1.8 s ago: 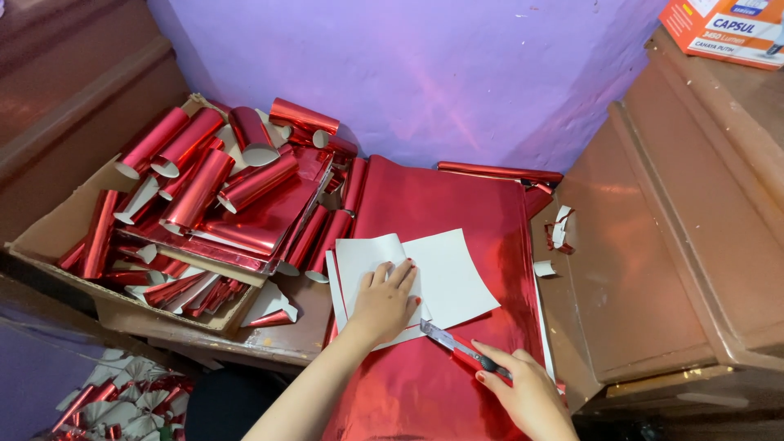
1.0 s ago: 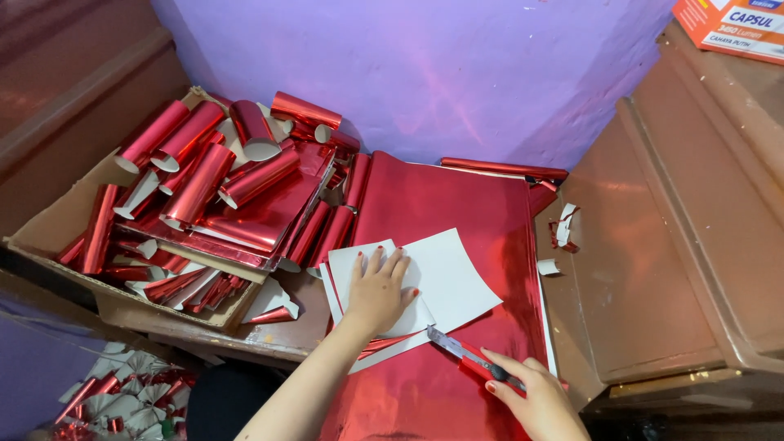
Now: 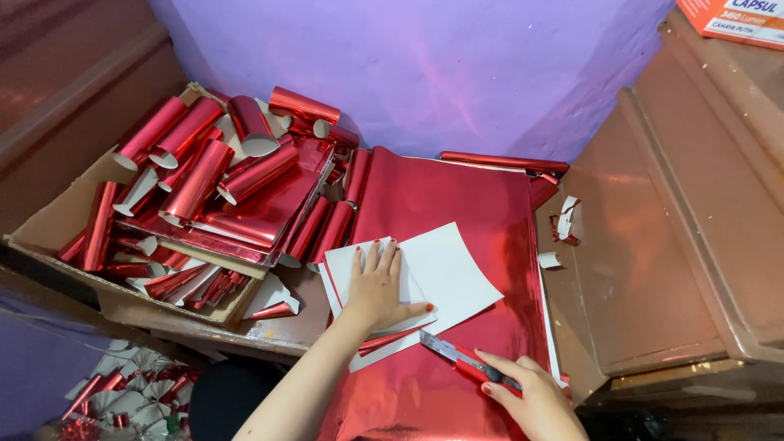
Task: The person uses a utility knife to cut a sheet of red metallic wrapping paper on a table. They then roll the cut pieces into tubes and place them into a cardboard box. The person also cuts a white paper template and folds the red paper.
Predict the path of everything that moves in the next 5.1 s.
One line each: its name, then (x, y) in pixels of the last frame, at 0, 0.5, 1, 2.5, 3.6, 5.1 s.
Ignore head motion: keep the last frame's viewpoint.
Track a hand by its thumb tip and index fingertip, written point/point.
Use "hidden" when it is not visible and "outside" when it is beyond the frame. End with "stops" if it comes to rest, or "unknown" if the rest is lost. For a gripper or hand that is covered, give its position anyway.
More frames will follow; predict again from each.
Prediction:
red utility knife: (467, 363) (465, 353) (462, 349) (452, 317) (453, 352) (482, 297)
folded white-backed foil paper: (374, 287) (375, 287) (378, 286) (380, 287) (389, 314) (387, 307)
small red and white foil sheet: (441, 277) (441, 277) (441, 277) (446, 272) (459, 299) (350, 325)
left hand: (429, 306)/(395, 249) (426, 303)/(411, 270) (428, 305)/(408, 271) (427, 308)/(412, 272) (425, 319)/(418, 286) (433, 350)/(417, 295)
right hand: (487, 390)/(479, 356) (477, 377)/(477, 350) (475, 376)/(477, 348) (458, 338)/(466, 312) (461, 381)/(465, 352) (479, 324)/(495, 301)

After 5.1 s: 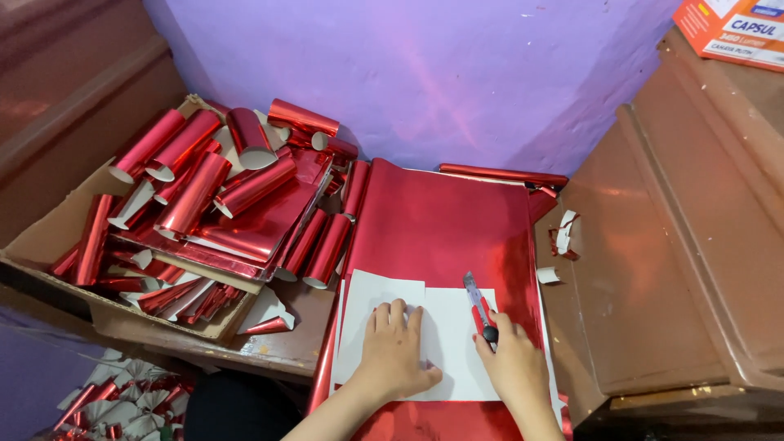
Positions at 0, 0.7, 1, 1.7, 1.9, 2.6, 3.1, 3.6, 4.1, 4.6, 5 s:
red utility knife: (480, 312) (479, 308) (477, 319) (477, 319) (477, 319) (496, 318) (529, 325) (538, 308) (487, 321) (482, 336) (480, 332)
folded white-backed foil paper: (385, 321) (371, 315) (365, 288) (242, 210) (256, 210) stops
small red and white foil sheet: (443, 341) (443, 341) (443, 341) (443, 341) (443, 341) (407, 338) (430, 335) (396, 301) (377, 305) (372, 295) (370, 294)
left hand: (432, 367)/(415, 311) (379, 356)/(388, 338) (312, 321)/(319, 302) (247, 271)/(215, 216) (257, 270)/(231, 229) (398, 390)/(414, 361) (443, 380)/(455, 343) (391, 325)/(384, 307) (396, 349)/(409, 320) (399, 345)/(414, 316) (401, 344)/(414, 316)
right hand: (478, 340)/(494, 316) (438, 336)/(435, 328) (411, 297)/(406, 286) (305, 241)/(269, 207) (332, 247)/(316, 220) (498, 360)/(511, 318) (533, 366)/(550, 329) (545, 363)/(555, 319) (504, 376)/(500, 332) (497, 387)/(493, 344) (492, 382)/(494, 340)

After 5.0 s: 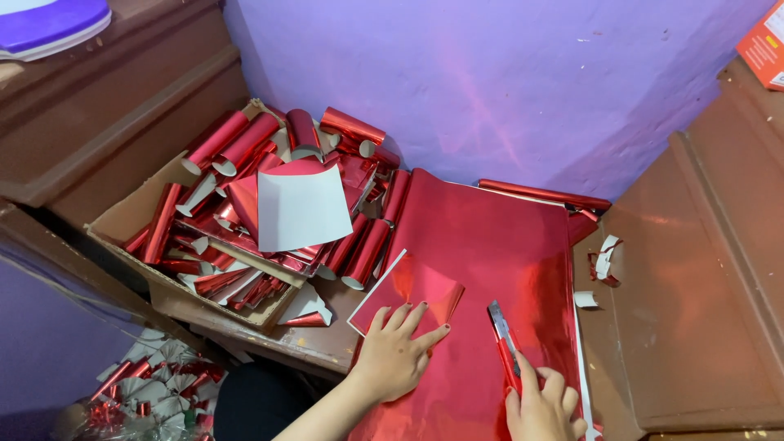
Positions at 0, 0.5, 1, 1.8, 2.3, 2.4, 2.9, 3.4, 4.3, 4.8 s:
red utility knife: (506, 349) (504, 344) (508, 357) (523, 357) (515, 394) (515, 394) (515, 391) (519, 388) (491, 423) (490, 423)
small red and white foil sheet: (409, 298) (417, 329) (408, 332) (415, 326) (422, 324) (426, 326) (422, 323) (422, 323) (429, 310) (430, 308)
left hand: (428, 351)/(442, 325) (424, 392)/(440, 371) (414, 411)/(433, 378) (452, 362)/(453, 322) (447, 393)/(456, 326) (444, 427)/(462, 336) outside/(475, 387) outside/(477, 389) (436, 359)/(458, 337) (436, 357)/(457, 337)
right hand: (513, 401)/(519, 359) (479, 390)/(484, 358) (452, 400)/(459, 358) (521, 398)/(524, 356) outside/(519, 389) outside/(516, 385) outside/(522, 373) (534, 436)/(528, 361) outside/(500, 425) outside/(497, 422)

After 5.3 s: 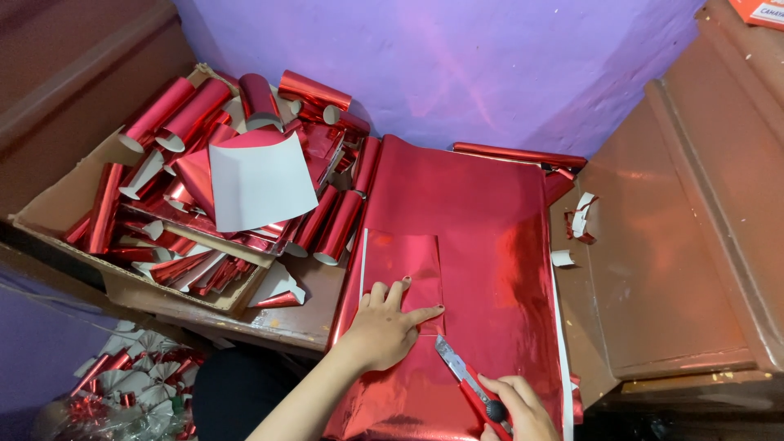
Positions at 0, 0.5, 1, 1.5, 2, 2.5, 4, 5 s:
red utility knife: (473, 387) (470, 385) (457, 377) (457, 374) (464, 375) (461, 352) (458, 370) (455, 321)
small red and white foil sheet: (403, 282) (400, 281) (388, 290) (389, 290) (389, 290) (389, 290) (394, 308) (396, 309)
left hand: (416, 327)/(436, 307) (417, 327)/(434, 308) (432, 318)/(425, 282) (431, 318)/(423, 282) (432, 319)/(424, 282) (432, 320)/(424, 282) (425, 323)/(433, 291) (428, 322)/(431, 287)
right hand: (490, 433)/(480, 386) (484, 426)/(479, 379) (462, 404)/(466, 376) (463, 400)/(468, 372) (470, 403)/(474, 375) (466, 376)/(467, 351) (462, 398)/(467, 371) (455, 341)/(461, 315)

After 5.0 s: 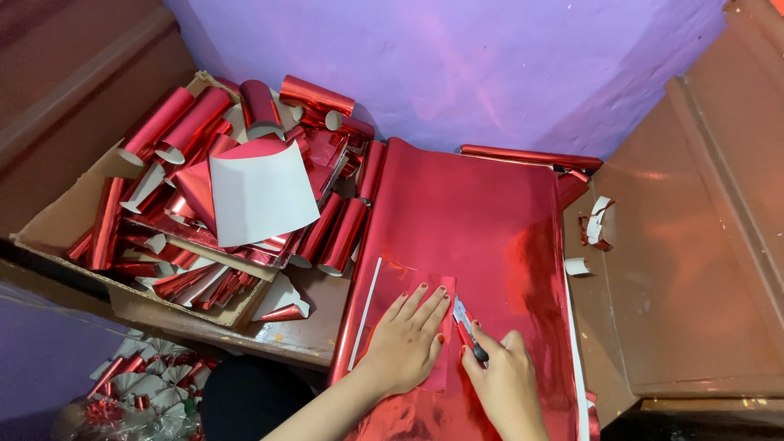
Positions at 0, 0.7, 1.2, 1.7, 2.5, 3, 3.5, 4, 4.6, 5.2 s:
red utility knife: (468, 333) (476, 297) (485, 307) (485, 313) (485, 313) (485, 308) (484, 303) (536, 317) (589, 315) (584, 332)
small red and white foil sheet: (407, 318) (412, 318) (420, 315) (400, 327) (305, 200) (279, 124) stops
left hand: (441, 336)/(443, 298) (437, 339)/(433, 321) (403, 329)/(370, 288) (367, 343)/(349, 306) (236, 219)/(228, 189) (198, 192)/(190, 173) (460, 400)/(466, 381) (445, 411)/(451, 397) (392, 383)/(395, 373) (423, 408)/(425, 393)
right hand: (469, 354)/(474, 327) (475, 316)/(485, 295) (459, 353)/(465, 328) (427, 366)/(445, 320) (330, 207)/(330, 198) (362, 214)/(359, 192) (477, 340)/(500, 307) (537, 355)/(552, 323) (581, 353)/(606, 328) (572, 360)/(603, 334)

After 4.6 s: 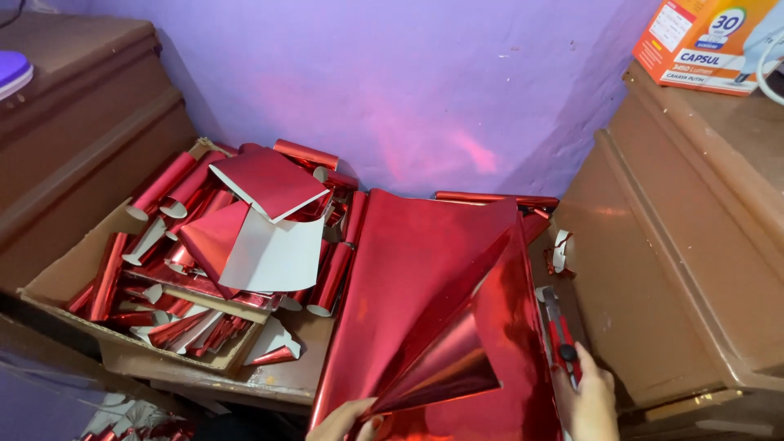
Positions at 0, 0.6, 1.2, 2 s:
red utility knife: (560, 337) (558, 354) hidden hidden
large red metallic sheet: (429, 306) (435, 308) (446, 314) (433, 333)
left hand: (379, 416)/(382, 406) (410, 439)/(412, 423) outside/(401, 429) outside
right hand: (557, 373)/(577, 348) (550, 382)/(576, 354) (541, 383)/(533, 372) (540, 386)/(535, 370)

